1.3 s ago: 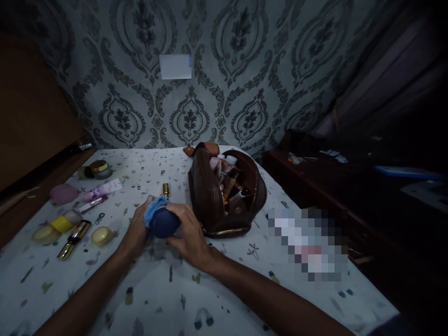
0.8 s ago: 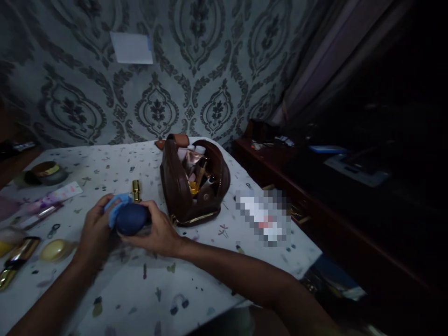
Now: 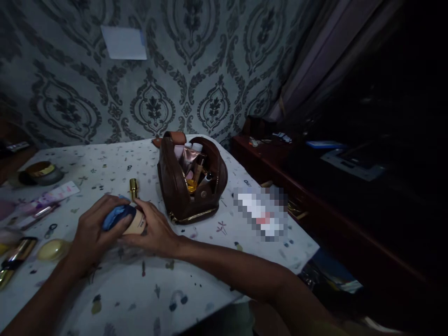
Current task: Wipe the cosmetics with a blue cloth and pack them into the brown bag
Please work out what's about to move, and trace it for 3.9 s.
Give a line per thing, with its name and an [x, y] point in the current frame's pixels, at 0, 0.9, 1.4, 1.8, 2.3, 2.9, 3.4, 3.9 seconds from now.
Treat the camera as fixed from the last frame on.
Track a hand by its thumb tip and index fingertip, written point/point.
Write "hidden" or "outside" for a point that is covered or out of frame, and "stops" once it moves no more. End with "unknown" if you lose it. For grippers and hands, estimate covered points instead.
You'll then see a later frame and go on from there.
blue cloth: [116, 216] [112, 219] [114, 218] [111, 221] [114, 218] [104, 222] [104, 202] hidden
cream jar with navy lid: [131, 221] [126, 225] [130, 224] [128, 224] [129, 225] [128, 226] [119, 230] [203, 187]
brown cosmetics bag: [191, 180] [191, 180] [191, 180] [191, 180] [191, 180] [191, 180] [191, 180] [209, 158]
left hand: [129, 214]/[130, 206] [125, 214]/[130, 210] [126, 210]/[131, 210] [124, 211]/[129, 209] [125, 212]/[129, 208] [117, 216]/[126, 213] [123, 195]/[128, 202] [190, 146]/[197, 143]
right hand: [115, 246]/[129, 197] [122, 233]/[123, 215] [125, 231]/[128, 214] [120, 242]/[127, 202] [119, 240]/[128, 213] [109, 249]/[124, 227] [102, 268]/[109, 209] [188, 205]/[190, 162]

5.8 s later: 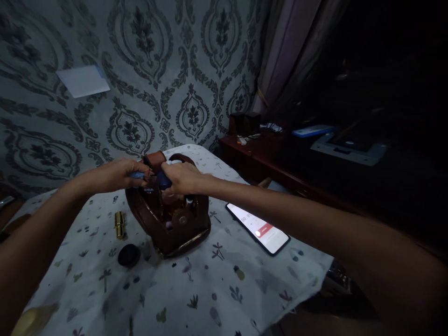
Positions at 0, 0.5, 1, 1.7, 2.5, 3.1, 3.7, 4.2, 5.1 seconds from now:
blue cloth: hidden hidden [138, 177] [146, 169] [145, 163] [141, 212] [153, 235] [159, 238] [159, 237]
cream jar with navy lid: [165, 181] [165, 188] [170, 191] stops
brown cosmetics bag: hidden hidden [173, 211] [175, 212] [176, 211] [179, 202] [172, 202] [174, 201] [178, 200]
right hand: [164, 192]/[164, 173] [171, 200]/[164, 183] [159, 178]/[151, 171] [165, 183]/[164, 184] [168, 176]/[163, 172] [181, 179]/[177, 182] [180, 209]/[181, 202] [188, 207]/[187, 209] [179, 162]/[179, 170]

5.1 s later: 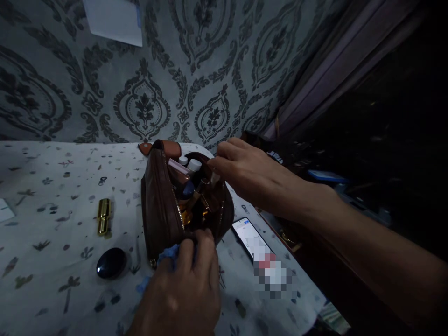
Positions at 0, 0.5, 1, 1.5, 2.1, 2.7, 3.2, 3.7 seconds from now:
beige foundation bottle: [205, 201] [205, 201] hidden hidden hidden hidden [203, 181] [212, 179]
left hand: [200, 267]/[213, 236] [196, 264]/[209, 234] [201, 263]/[207, 235] [198, 262]/[205, 235] stops
right hand: [220, 167]/[213, 175] [203, 155]/[196, 154] [204, 164]/[200, 166] [209, 168]/[203, 173] [202, 168]/[201, 172] [198, 184]/[194, 187] [202, 154]/[206, 165] [206, 150]/[210, 161]

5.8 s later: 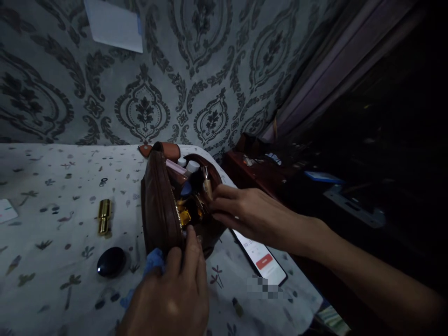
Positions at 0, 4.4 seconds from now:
blue cloth: [153, 263] [183, 222]
brown cosmetics bag: [182, 204] [209, 215]
left hand: [183, 272]/[199, 243] [181, 199]/[187, 184]
right hand: [215, 211]/[211, 212] [232, 181]/[230, 180]

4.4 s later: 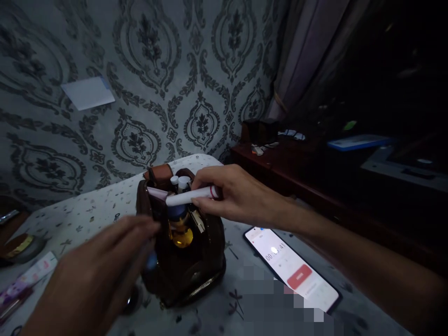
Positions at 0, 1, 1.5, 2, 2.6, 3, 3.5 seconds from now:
blue cloth: [150, 259] [143, 223] [139, 227] [138, 227] [137, 226] [141, 230] [139, 232]
slim white tube with red ring: [191, 196] [164, 181] [162, 182] [166, 185] [167, 195] [164, 191] [158, 200]
metallic pink tube: [158, 195] [162, 211] [159, 211] [156, 210] [153, 208] hidden hidden
left hand: [143, 235]/[157, 213] [146, 209]/[153, 202] [143, 210]/[154, 201] unknown
right hand: [197, 199]/[196, 198] [166, 176]/[162, 177] [164, 177]/[157, 176] [168, 180]/[165, 181] [164, 190]/[170, 192] [166, 191]/[164, 194] [155, 202]/[153, 199]

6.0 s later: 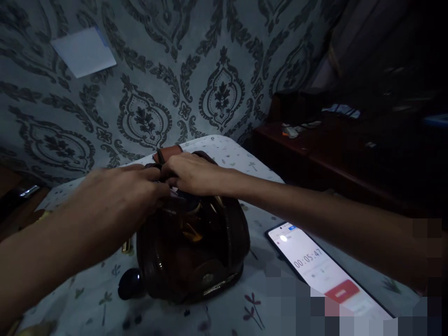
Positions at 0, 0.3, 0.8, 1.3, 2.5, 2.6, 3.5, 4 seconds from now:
blue cloth: hidden hidden [135, 203] [128, 291] [109, 280] [103, 279] [104, 285] hidden
right hand: [170, 183]/[165, 183] [169, 185]/[163, 185] [172, 178]/[161, 180] [162, 194]/[143, 194] [108, 314]/[106, 307] [99, 311]/[104, 293] [98, 311]/[107, 280] [100, 303]/[110, 265]

